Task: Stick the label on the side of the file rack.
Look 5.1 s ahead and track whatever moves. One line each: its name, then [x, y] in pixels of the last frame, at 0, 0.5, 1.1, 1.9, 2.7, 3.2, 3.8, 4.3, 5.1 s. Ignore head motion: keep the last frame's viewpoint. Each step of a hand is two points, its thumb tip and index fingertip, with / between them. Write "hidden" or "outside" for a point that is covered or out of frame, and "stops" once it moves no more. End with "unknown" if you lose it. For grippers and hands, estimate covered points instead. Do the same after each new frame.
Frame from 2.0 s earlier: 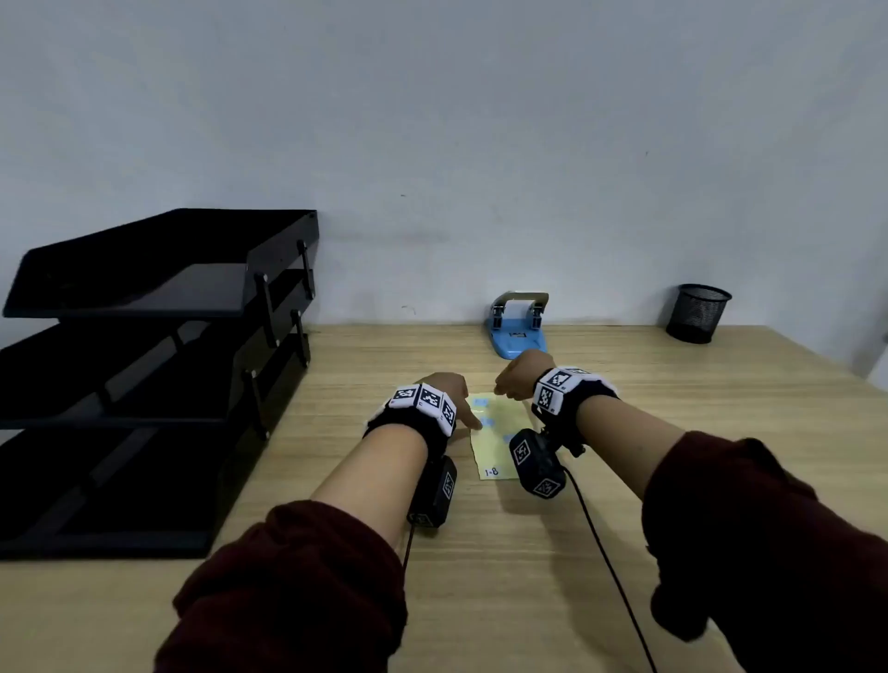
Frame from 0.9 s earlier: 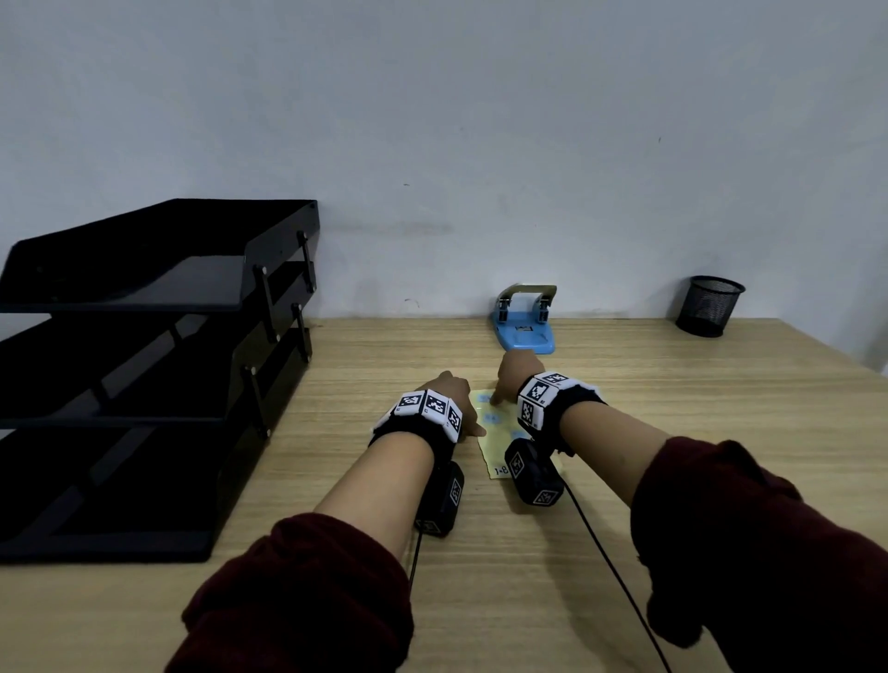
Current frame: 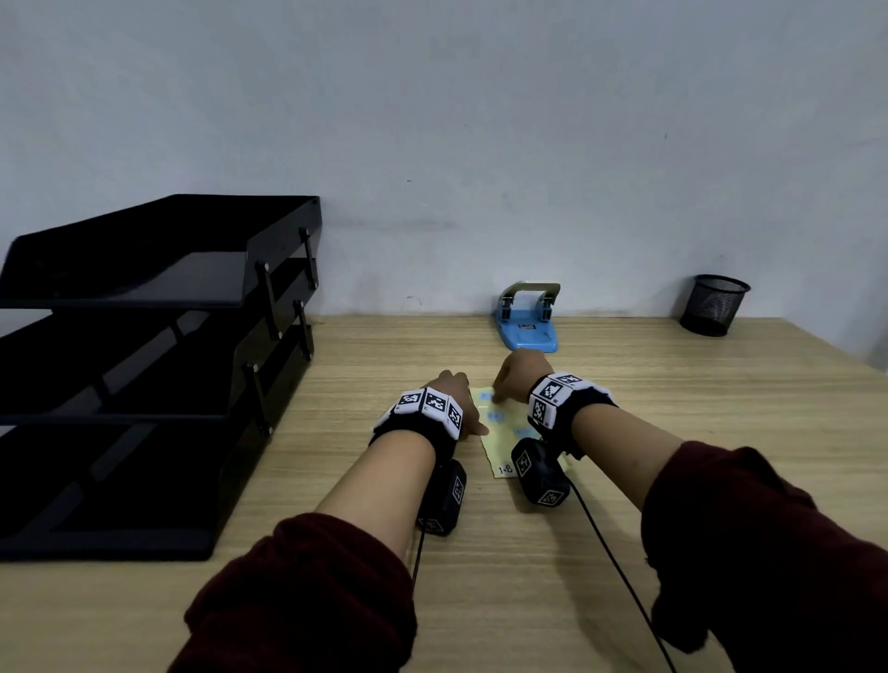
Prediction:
yellow backing sheet: [512, 432] [512, 431] [512, 431] [515, 408] [510, 407] [497, 435] stops
small blue label: [487, 397] [487, 395] [486, 393] hidden hidden [507, 373] [449, 344] [393, 316] [321, 244]
left hand: [485, 432]/[461, 389] [484, 433]/[462, 391] [474, 393]/[476, 393] [474, 387]/[477, 388] [460, 390]/[465, 400] [456, 394]/[458, 397] [483, 361]/[468, 361] [386, 319]/[386, 317] [306, 244]/[298, 235]
right hand: [493, 402]/[504, 388] [496, 403]/[482, 384] [492, 400]/[485, 379] [475, 378]/[479, 378] [487, 377]/[489, 380] [513, 367]/[512, 372] [464, 345]/[467, 354] [405, 300]/[410, 310] [328, 246]/[325, 252]

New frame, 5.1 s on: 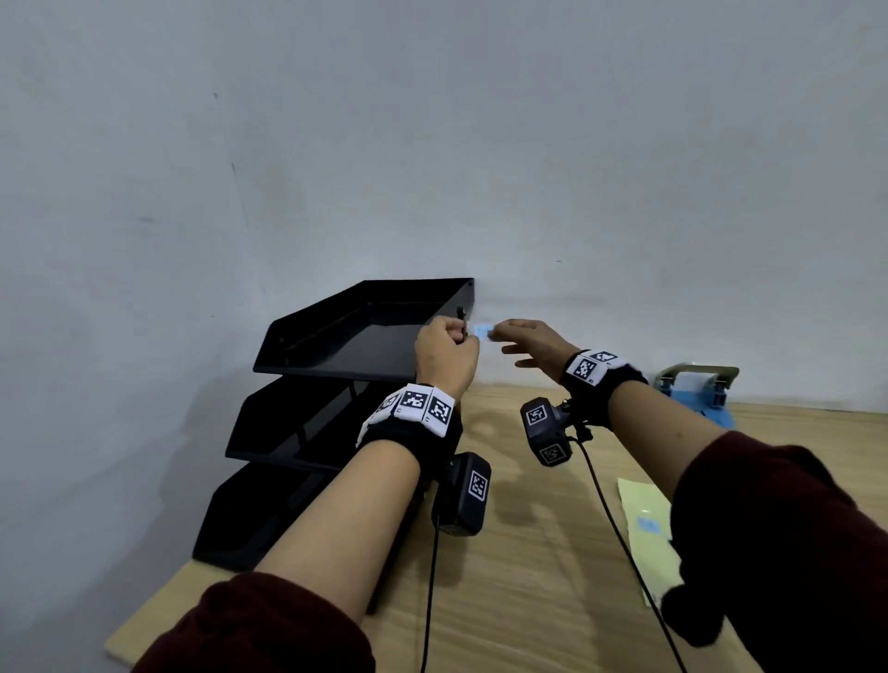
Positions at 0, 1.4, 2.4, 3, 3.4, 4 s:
small blue label: [481, 330] [444, 326] stops
left hand: [470, 331]/[463, 322] [454, 324]/[440, 340] [450, 321]/[441, 340] stops
right hand: [487, 331]/[484, 336] [449, 331]/[450, 331] [443, 328]/[451, 328] [452, 339]/[441, 303] [446, 327]/[436, 317] [450, 331]/[434, 314]

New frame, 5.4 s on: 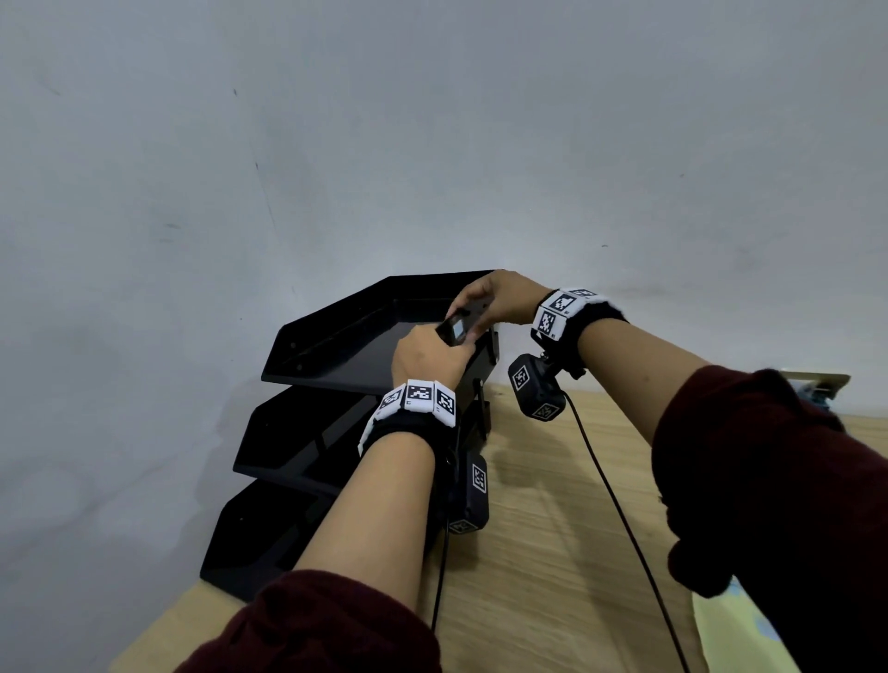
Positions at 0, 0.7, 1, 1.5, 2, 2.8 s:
left hand: [475, 333]/[462, 347] [473, 331]/[458, 345] [466, 338]/[461, 348] [461, 315]/[455, 339] [471, 325]/[462, 344] [466, 350]/[459, 349]
right hand: [473, 339]/[453, 318] [472, 336]/[459, 319] [478, 327]/[455, 310] [458, 318]/[449, 312] [467, 332]/[447, 315] [480, 332]/[453, 307]

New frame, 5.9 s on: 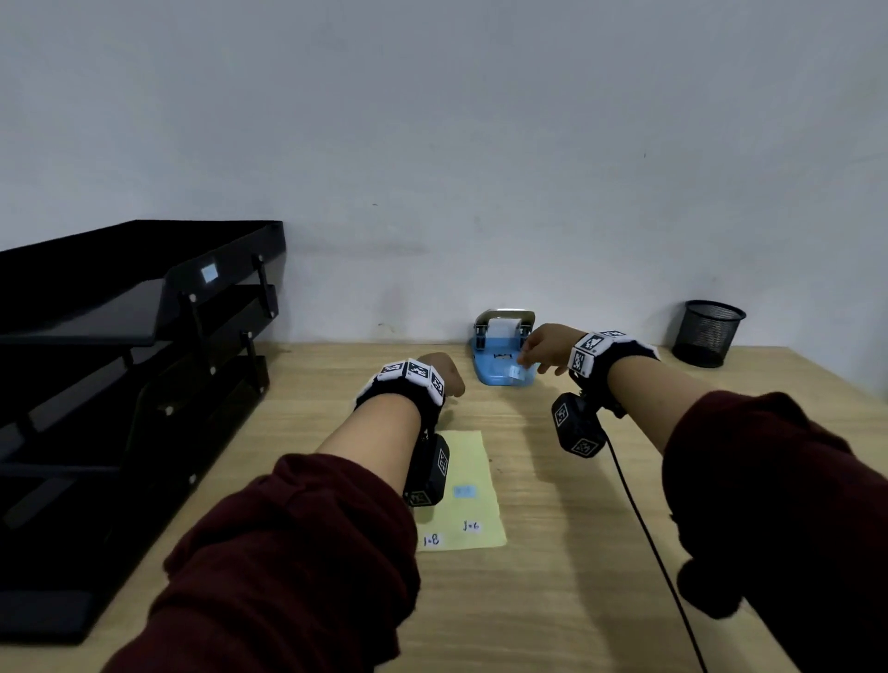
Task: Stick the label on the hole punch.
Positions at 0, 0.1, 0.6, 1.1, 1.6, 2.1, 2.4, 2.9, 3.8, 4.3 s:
left hand: [467, 394]/[458, 391] [469, 386]/[465, 391] [478, 372]/[486, 365] [471, 370]/[483, 361] [470, 376]/[491, 364] [471, 377]/[496, 364] [473, 377]/[498, 365] [477, 377]/[495, 365] [476, 379]/[486, 359] [475, 380]/[493, 361]
right hand: [522, 363]/[527, 368] [521, 359]/[531, 362] [503, 350]/[513, 350] [502, 357]/[517, 358] [504, 357]/[511, 350] [504, 359]/[512, 351] [497, 358]/[514, 358] [500, 358]/[508, 359] [510, 354]/[516, 352] [497, 362]/[515, 359]

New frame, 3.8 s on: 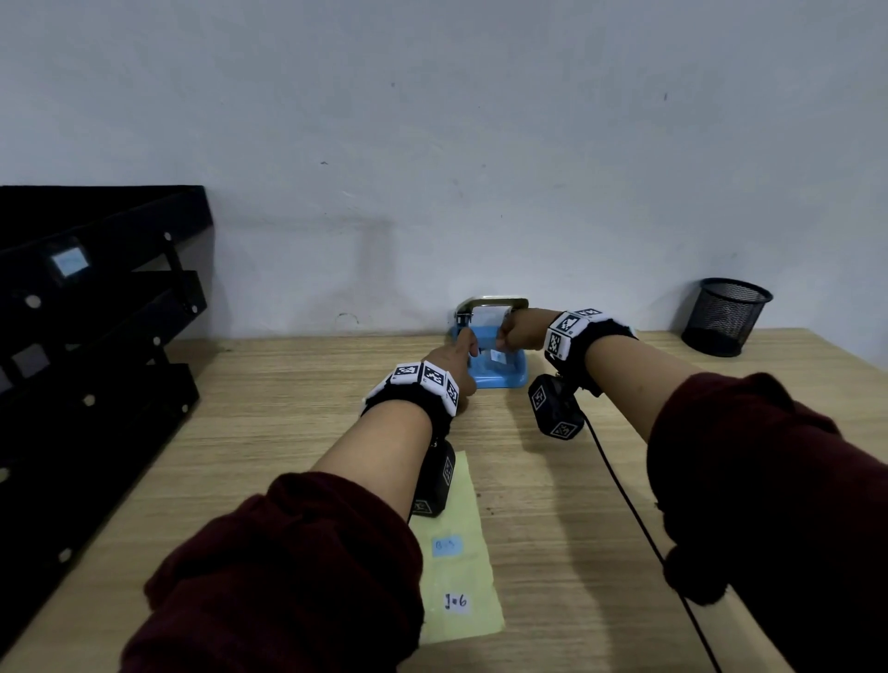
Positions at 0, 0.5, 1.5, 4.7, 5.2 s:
left hand: [461, 381]/[472, 356] [459, 383]/[481, 358] [460, 388]/[490, 365] [475, 387]/[481, 358] [469, 392]/[478, 373]
right hand: [500, 347]/[506, 343] [484, 355]/[505, 349] [494, 353]/[502, 341] [496, 353]/[518, 370] [515, 349]/[526, 358]

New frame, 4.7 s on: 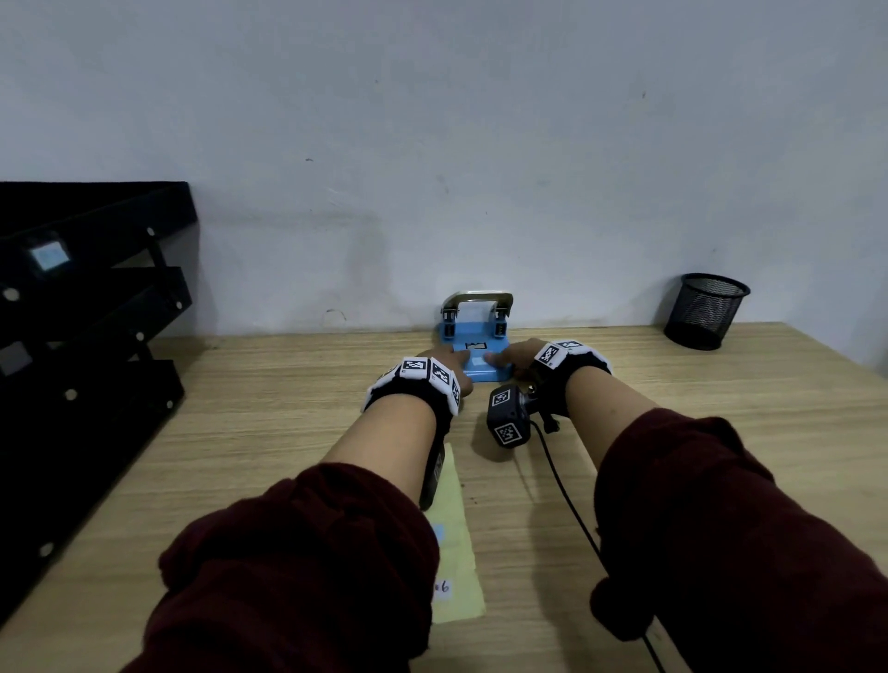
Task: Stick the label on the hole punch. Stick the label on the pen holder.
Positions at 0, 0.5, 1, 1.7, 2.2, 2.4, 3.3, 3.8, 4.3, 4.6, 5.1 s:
small blue label: [438, 534] [438, 534] [438, 534] [438, 534] [438, 534] [438, 534] [441, 475] [557, 419] [668, 367] [727, 341] [736, 318]
left hand: [460, 381]/[467, 353] [455, 386]/[464, 368] [452, 382]/[461, 362] [388, 440]/[401, 434] [397, 558]/[390, 468] [397, 557]/[385, 467] [390, 554]/[385, 473] [488, 437]/[482, 426] [631, 368]/[633, 367] [668, 330]/[667, 334] [698, 306]/[696, 312]
right hand: [481, 348]/[504, 365] [500, 344]/[511, 352] [504, 354]/[500, 355] [488, 408]/[474, 408] [437, 513]/[423, 484] [432, 546]/[420, 499] [451, 467]/[447, 475] [571, 411]/[570, 416] [682, 364]/[684, 369] [744, 335]/[747, 338] [751, 310]/[750, 312]

